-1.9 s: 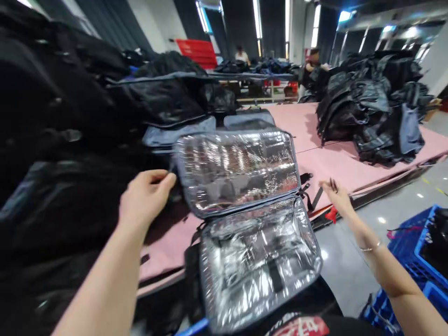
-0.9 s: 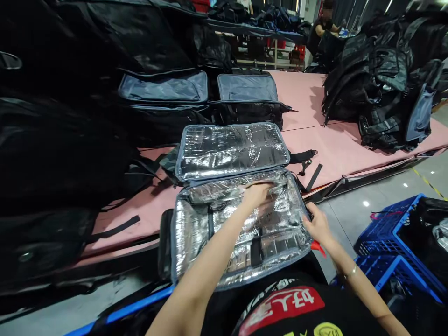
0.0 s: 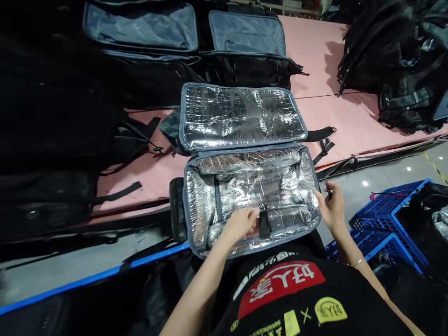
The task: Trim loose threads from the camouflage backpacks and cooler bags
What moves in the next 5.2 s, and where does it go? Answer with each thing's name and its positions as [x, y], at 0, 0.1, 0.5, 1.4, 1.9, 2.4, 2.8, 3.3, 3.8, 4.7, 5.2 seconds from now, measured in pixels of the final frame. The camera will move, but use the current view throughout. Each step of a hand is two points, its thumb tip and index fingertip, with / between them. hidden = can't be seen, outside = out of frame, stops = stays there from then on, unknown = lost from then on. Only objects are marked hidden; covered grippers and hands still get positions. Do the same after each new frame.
foil-lined camouflage cooler bag: [246, 171] [248, 170] [247, 168] [262, 172] [248, 170] [247, 165] [246, 165] [245, 165] [245, 164] [249, 164] [250, 171]
black thread snips with red cord: [329, 191] [323, 190] [273, 212] [266, 218] [271, 243] [270, 206] [272, 205] [273, 205] [270, 206] [264, 227] [276, 196]
left hand: [261, 209]/[259, 217] [266, 219]/[263, 224] [264, 222]/[264, 220] [257, 225]/[259, 228] [258, 215]/[261, 216] [257, 212]/[257, 220] [258, 214]/[258, 221] [258, 213]/[258, 219] [261, 214]/[260, 221] [259, 218]/[259, 212] [223, 215]/[222, 210]
right hand: [317, 192]/[324, 184] [312, 191]/[314, 181] [274, 216]/[267, 209] [262, 222]/[261, 218] [263, 242]/[262, 242] [274, 209]/[269, 204] [275, 206]/[270, 205] [274, 207]/[271, 204] [275, 207]/[269, 205] [261, 231]/[260, 233] [266, 197]/[269, 202]

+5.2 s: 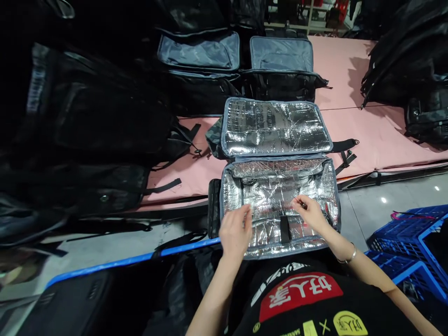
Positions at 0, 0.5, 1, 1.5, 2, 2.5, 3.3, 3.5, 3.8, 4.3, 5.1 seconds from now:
foil-lined camouflage cooler bag: [279, 177] [277, 183] [274, 189] [274, 185] stops
black thread snips with red cord: [302, 203] [306, 159] [312, 180] [300, 188] [295, 187] [295, 187] [297, 185] stops
left hand: [253, 216]/[251, 211] [232, 224]/[226, 227] [271, 183]/[275, 187] [277, 178]/[280, 185] [277, 179]/[281, 185] stops
right hand: [292, 203]/[294, 208] [296, 155]/[295, 164] [298, 177]/[301, 191] [300, 192]/[296, 186] [293, 191]/[293, 185] [293, 191]/[293, 183] [295, 188]/[296, 185] [296, 187]/[297, 186] [297, 187]/[298, 184] stops

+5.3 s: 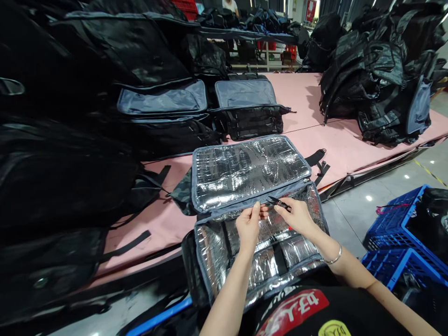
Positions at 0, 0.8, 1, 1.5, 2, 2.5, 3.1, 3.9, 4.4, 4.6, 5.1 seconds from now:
black thread snips with red cord: [279, 203] [281, 198] [280, 199] [269, 201] [267, 200] [271, 187] [266, 187] [262, 185] [268, 187] [262, 187] [259, 186]
left hand: [260, 203]/[264, 206] [267, 194]/[267, 195] [268, 196]/[266, 198] [255, 194]/[257, 194] [254, 199]/[256, 201] [255, 193]/[257, 195] [252, 190]/[255, 195] [250, 191]/[251, 200] [251, 191]/[254, 195] [251, 191]/[254, 195] [249, 191]/[251, 198]
right hand: [278, 206]/[276, 203] [277, 201]/[275, 203] [279, 203]/[279, 198] [268, 204]/[270, 202] [268, 204]/[268, 204] [272, 187]/[274, 188] [273, 186]/[270, 184] [266, 179]/[266, 185] [270, 180]/[271, 185] [267, 180]/[267, 186] [263, 182]/[264, 187]

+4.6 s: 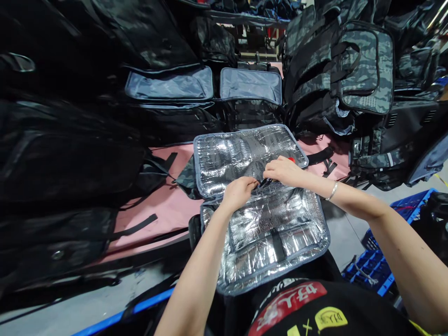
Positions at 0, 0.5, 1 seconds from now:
black thread snips with red cord: [267, 180] [263, 179] [282, 176]
left hand: [255, 183]/[258, 187] [253, 183]/[255, 190] [267, 193]/[266, 195]
right hand: [271, 173]/[272, 179] [267, 175]/[268, 180] [285, 177]/[280, 178]

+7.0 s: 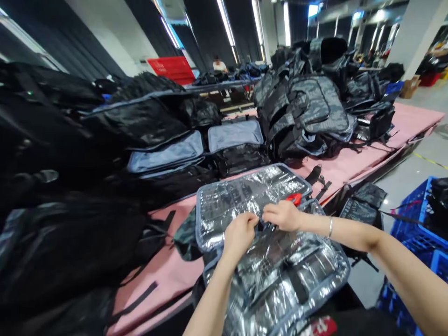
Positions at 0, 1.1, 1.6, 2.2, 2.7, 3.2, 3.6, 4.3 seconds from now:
foil-lined camouflage cooler bag: [266, 245] [264, 247] [263, 235] [259, 244] stops
black thread snips with red cord: [267, 222] [270, 217] [279, 221] [290, 214] [290, 220] [288, 230] [288, 232] [289, 227]
left hand: [254, 220]/[256, 227] [255, 221]/[257, 227] [255, 219]/[256, 222] [263, 242]/[265, 241] [263, 230]/[263, 247] stops
right hand: [268, 220]/[266, 223] [275, 210]/[275, 212] [272, 228]/[273, 220] [278, 217]/[277, 228] [276, 224]/[273, 233] [286, 236]/[286, 231] [283, 237]/[284, 233] [285, 233]/[285, 229]

